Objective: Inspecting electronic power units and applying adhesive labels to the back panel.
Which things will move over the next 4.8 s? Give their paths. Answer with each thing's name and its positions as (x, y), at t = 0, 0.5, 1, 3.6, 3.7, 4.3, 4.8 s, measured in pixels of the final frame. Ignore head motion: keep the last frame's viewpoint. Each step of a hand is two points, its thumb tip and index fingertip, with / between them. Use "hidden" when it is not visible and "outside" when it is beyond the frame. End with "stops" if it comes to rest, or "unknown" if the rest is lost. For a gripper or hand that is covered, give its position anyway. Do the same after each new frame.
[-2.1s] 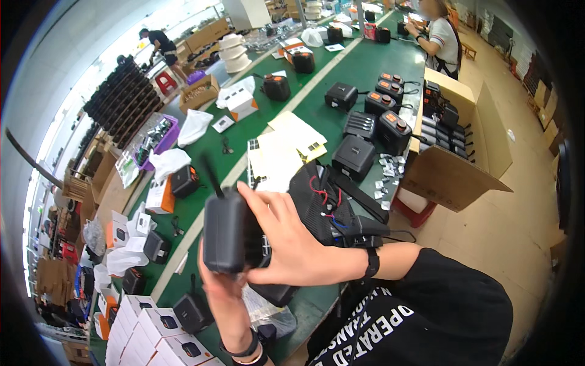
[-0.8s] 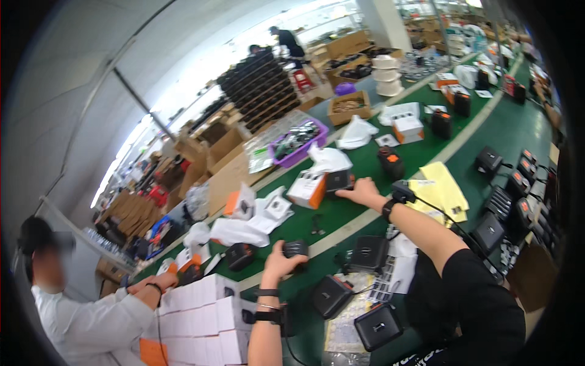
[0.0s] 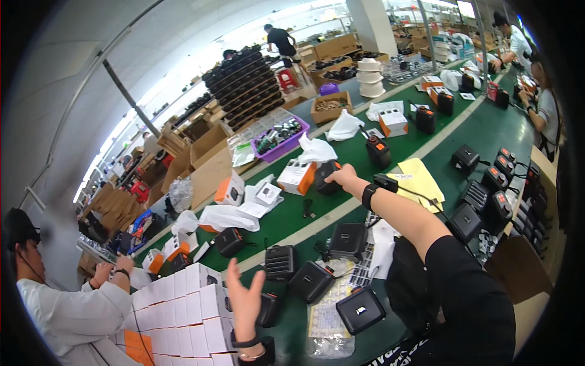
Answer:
black speaker unit with orange buttons: (327, 177) (346, 318) (363, 311) (358, 157) stops
black speaker unit with orange buttons: (229, 242) (229, 242) (229, 242) (237, 234) (242, 250) outside outside
left hand: (261, 275)/(234, 260) (343, 335)/(332, 300) (344, 327)/(332, 281) (251, 363)/(253, 349) (247, 358)/(247, 342) outside/(285, 350) (262, 330)/(278, 305)
right hand: (326, 181)/(338, 174) (379, 316)/(335, 291) (407, 320)/(385, 257) (247, 235)/(260, 221) (270, 256)/(261, 220) outside (334, 365)/(339, 311)

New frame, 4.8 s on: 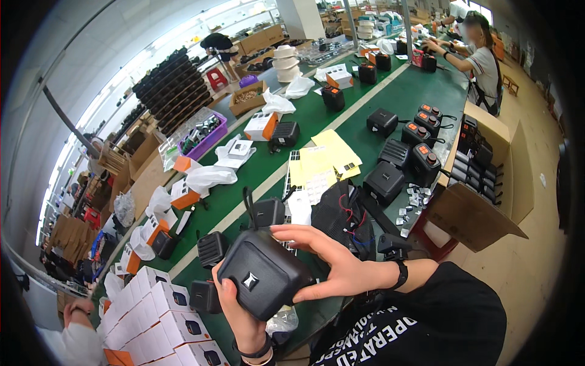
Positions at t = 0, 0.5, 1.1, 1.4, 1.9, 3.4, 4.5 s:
black speaker unit with orange buttons: (212, 249) (212, 249) (212, 249) (212, 249) (204, 234) (294, 253) (256, 250)
black speaker unit with orange buttons: (263, 273) (268, 255) (243, 237) (245, 166) (292, 122) stops
left hand: (220, 278)/(230, 257) (231, 271)/(264, 251) (233, 276)/(234, 256) (211, 245)/(189, 239) (200, 232)/(187, 222) (258, 253)/(254, 234) (224, 256)/(256, 240)
right hand: (298, 300)/(279, 236) (279, 295)/(267, 236) (255, 243)/(255, 230) (250, 177)/(259, 160) (262, 219)/(257, 193) (327, 244)/(302, 218) (308, 251)/(286, 211)

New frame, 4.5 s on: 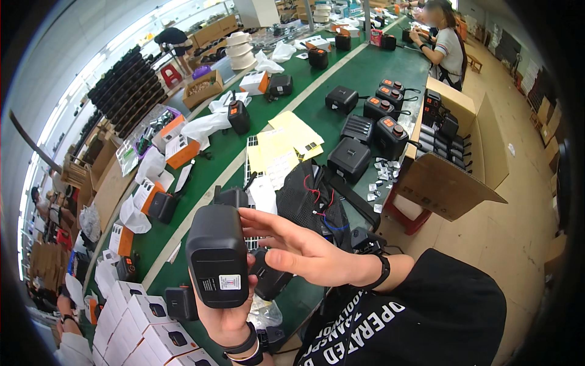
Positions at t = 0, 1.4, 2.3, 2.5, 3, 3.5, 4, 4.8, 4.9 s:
black speaker unit with orange buttons: (218, 256) (211, 276) (225, 271) (226, 270) (232, 272) (243, 270) (247, 258) (226, 208) (224, 215)
left hand: (189, 262)/(217, 241) (199, 306)/(167, 284) (190, 284)/(183, 256) (194, 283)/(185, 255) (200, 279)/(192, 255) (204, 283)/(193, 254) (188, 266)/(203, 242) (197, 250)/(210, 221) (202, 248)/(212, 223)
right hand: (270, 254)/(243, 212) (245, 287)/(256, 286) (247, 283)/(243, 273) (242, 284)/(237, 274) (245, 272)/(240, 267) (249, 267)/(242, 180) (260, 196)/(228, 202) (244, 254)/(244, 167) (240, 235)/(233, 193)

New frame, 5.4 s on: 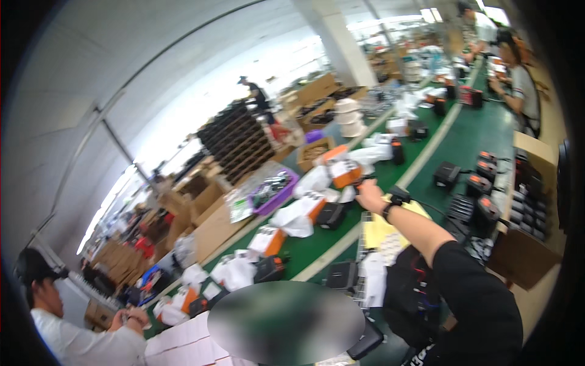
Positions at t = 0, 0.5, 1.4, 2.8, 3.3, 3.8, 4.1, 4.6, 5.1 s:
black speaker unit with orange buttons: (363, 187) (397, 161) stops
black speaker unit with orange buttons: (331, 215) (333, 213) (378, 331) (390, 320) (395, 342) (375, 320) (360, 314) (345, 199) (371, 179)
black speaker unit with orange buttons: (271, 269) (275, 265) (311, 249) (311, 249) (311, 249) (311, 249) (311, 249) (311, 249) (305, 242)
left hand: (374, 352)/(388, 316) (267, 262)/(276, 257) (363, 355)/(331, 320) (319, 318)/(346, 302) (354, 357)/(337, 318) (323, 336)/(327, 302) (294, 321)/(321, 295) (267, 351)/(278, 327) outside/(259, 361)
right hand: (363, 196)/(367, 185) (340, 225)/(343, 197) (393, 327)/(371, 329) (380, 351)/(366, 289) outside/(360, 312) (362, 336)/(375, 283) (354, 327)/(368, 260) (344, 207)/(357, 190) (311, 238)/(329, 224)

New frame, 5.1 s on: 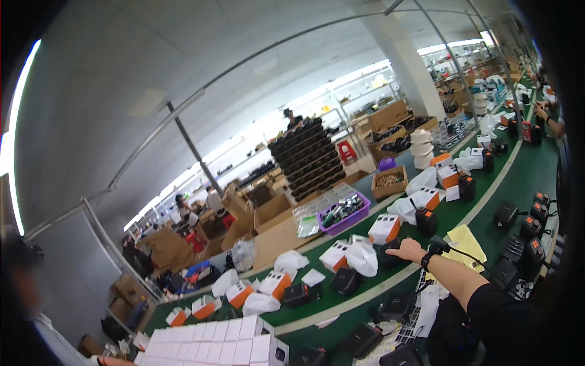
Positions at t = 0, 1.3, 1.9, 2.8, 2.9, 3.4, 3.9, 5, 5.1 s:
black speaker unit with orange buttons: (391, 253) (516, 285) (521, 284) (526, 281) (526, 284) (496, 299) (497, 312) (505, 316) (504, 319)
black speaker unit with orange buttons: (346, 280) (363, 270) (324, 320) (324, 320) (324, 320) (324, 320) (324, 322) (352, 325) (352, 325)
black speaker unit with orange buttons: (297, 294) (297, 294) (312, 283) (358, 279) (375, 301) outside outside hidden hidden
left hand: outside/(349, 356) (370, 280)/(351, 267) (332, 284)/(304, 280) (352, 294)/(338, 280) (362, 325)/(351, 295) outside/(350, 356) (358, 305)/(347, 308) outside/(481, 323) outside/(480, 325)
right hand: (389, 255)/(405, 245) (526, 299)/(526, 268) (497, 288)/(487, 269) (532, 303)/(534, 273) (532, 306)/(533, 275) (483, 338)/(495, 288) (480, 347)/(496, 299) (482, 351)/(491, 307) (480, 357)/(489, 312)

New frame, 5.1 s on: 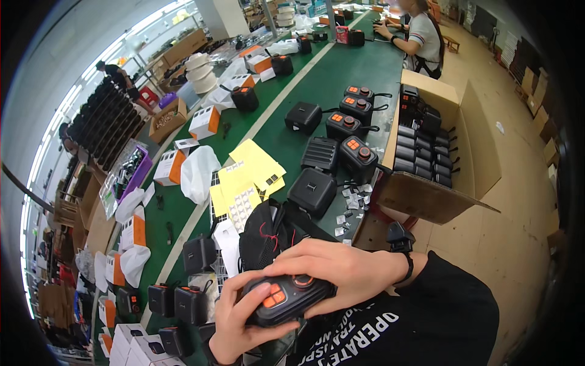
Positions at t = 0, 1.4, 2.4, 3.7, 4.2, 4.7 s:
black speaker unit with orange buttons: (288, 296) (220, 273) (176, 195) (220, 155) stops
black speaker unit with orange buttons: (162, 300) (162, 300) hidden hidden (170, 245) (238, 277)
left hand: (298, 325)/(271, 284) (203, 282)/(223, 257) unknown
right hand: (310, 312)/(271, 270) (243, 301)/(237, 233) (183, 211)/(188, 194) (358, 196)/(352, 182) (262, 290)/(247, 256) (275, 313)/(256, 273)

